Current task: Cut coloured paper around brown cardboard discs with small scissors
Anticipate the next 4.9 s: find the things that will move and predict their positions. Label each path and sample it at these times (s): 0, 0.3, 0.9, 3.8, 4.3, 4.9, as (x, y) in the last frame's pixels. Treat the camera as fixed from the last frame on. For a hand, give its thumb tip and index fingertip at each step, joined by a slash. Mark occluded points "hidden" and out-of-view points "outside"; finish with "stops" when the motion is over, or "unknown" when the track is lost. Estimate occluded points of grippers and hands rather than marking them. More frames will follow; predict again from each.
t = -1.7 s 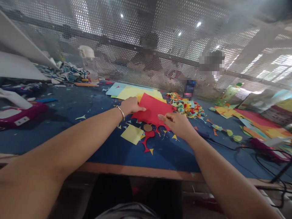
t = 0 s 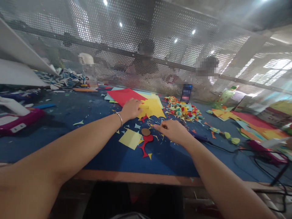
small yellow paper piece: hidden hidden hidden hidden (146, 103) (157, 113)
left hand: (141, 108)/(142, 103) (141, 110)/(143, 104) (144, 112)/(144, 106) (145, 111)/(145, 107) (149, 104)/(147, 102) (156, 114)/(152, 112)
right hand: (153, 125)/(166, 134) (154, 127)/(165, 135) (153, 128)/(162, 134) (153, 128)/(160, 133) (153, 129)/(160, 132) (161, 119)/(160, 115)

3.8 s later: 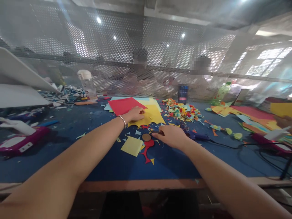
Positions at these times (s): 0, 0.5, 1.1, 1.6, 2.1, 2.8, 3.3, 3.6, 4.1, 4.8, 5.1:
small dark scissors: (155, 131) (155, 131) (155, 131) (155, 131) (155, 131) (155, 131) (155, 131) (155, 131) (159, 134) (166, 117) (167, 115)
small yellow paper piece: hidden (144, 109) (155, 118) (156, 119) (157, 118) (158, 116) (158, 117) (155, 116) (149, 113) (155, 113) (156, 112)
left hand: (145, 116)/(144, 112) (147, 109)/(146, 107) (154, 118)/(150, 118) (158, 117)/(157, 120) (162, 120)/(158, 120) (162, 117)/(158, 118) (160, 115)/(157, 119) (157, 114)/(154, 116) (151, 112)/(149, 113) (157, 112)/(154, 113) (157, 112)/(154, 113)
right hand: (153, 133)/(161, 137) (154, 134)/(161, 136) (159, 124)/(159, 120) (159, 122)/(159, 124) (161, 119)/(162, 123) (160, 118)/(164, 123) (158, 118)/(163, 123) (159, 121)/(163, 125) (159, 138)/(163, 137) (157, 119)/(161, 121) (161, 114)/(161, 124)

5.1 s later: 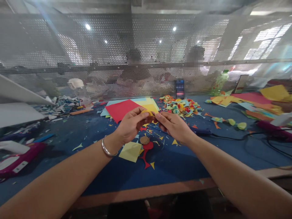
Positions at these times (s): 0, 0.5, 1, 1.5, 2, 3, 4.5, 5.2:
small dark scissors: (158, 117) (157, 119) (157, 119) (157, 118) (157, 118) (159, 116) (162, 142) (162, 142)
small yellow paper piece: (150, 113) (149, 115) (149, 115) (149, 115) (148, 115) (150, 114) (154, 124) (150, 119)
left hand: (151, 113)/(148, 114) (152, 117)/(150, 117) (152, 117)/(151, 118) (151, 116)/(150, 118) (152, 115)/(150, 117) (150, 114)/(149, 116) (156, 126)/(155, 125) (150, 118)/(147, 118)
right hand: (155, 114)/(158, 125) (154, 119)/(159, 123) (154, 119)/(159, 124) (154, 117)/(161, 123) (153, 118)/(161, 124) (156, 115)/(162, 122) (151, 127)/(159, 129) (155, 124)/(152, 124)

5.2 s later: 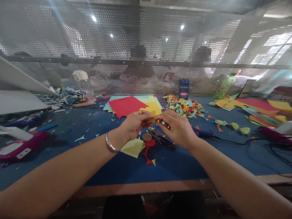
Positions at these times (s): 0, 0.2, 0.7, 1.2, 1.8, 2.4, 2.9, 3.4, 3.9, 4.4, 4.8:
left hand: (154, 115)/(151, 116) (155, 116)/(152, 116) (159, 115)/(157, 114) (163, 121)/(161, 116) (161, 116)/(159, 118) (158, 117)/(157, 119) (157, 119)/(157, 120) (161, 121)/(158, 120) (160, 123)/(158, 123) (161, 123)/(155, 116) (163, 122)/(158, 119)
right hand: (159, 122)/(155, 121) (159, 122)/(156, 123) (159, 119)/(161, 120) (160, 118)/(162, 119) (160, 118)/(162, 119) (159, 122)/(159, 124) (158, 122)/(159, 124) (158, 120)/(160, 121) (158, 120)/(160, 120) (157, 118)/(161, 121) (158, 117)/(163, 121)

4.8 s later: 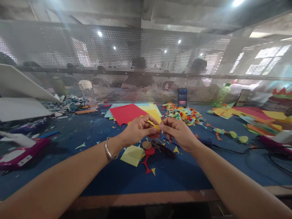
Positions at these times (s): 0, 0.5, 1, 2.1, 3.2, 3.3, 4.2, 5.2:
red paper circle: (151, 151) (151, 151) (151, 151) (149, 151) (151, 130) (151, 129) (156, 126) (156, 126)
small yellow paper piece: (156, 127) (155, 126) hidden hidden (158, 140) stops
left hand: (163, 130)/(158, 126) (161, 130)/(159, 127) (151, 145)/(149, 140) (145, 151)/(151, 147) (153, 129)/(153, 127) (154, 128)/(152, 127) (161, 129)/(158, 126) (159, 128)/(156, 127)
right hand: (158, 125)/(162, 129) (158, 127)/(162, 130) (160, 129)/(163, 131) (162, 130)/(163, 133) (160, 130)/(160, 132) (160, 129)/(159, 129) stops

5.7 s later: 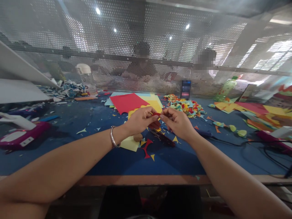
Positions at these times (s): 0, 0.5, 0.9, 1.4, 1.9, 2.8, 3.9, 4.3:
left hand: (161, 117)/(158, 118) (159, 120)/(156, 122) (159, 120)/(156, 119) (159, 112)/(158, 113) (160, 113)/(158, 111) (162, 115)/(162, 112) (163, 119)/(157, 113) (163, 120)/(156, 114)

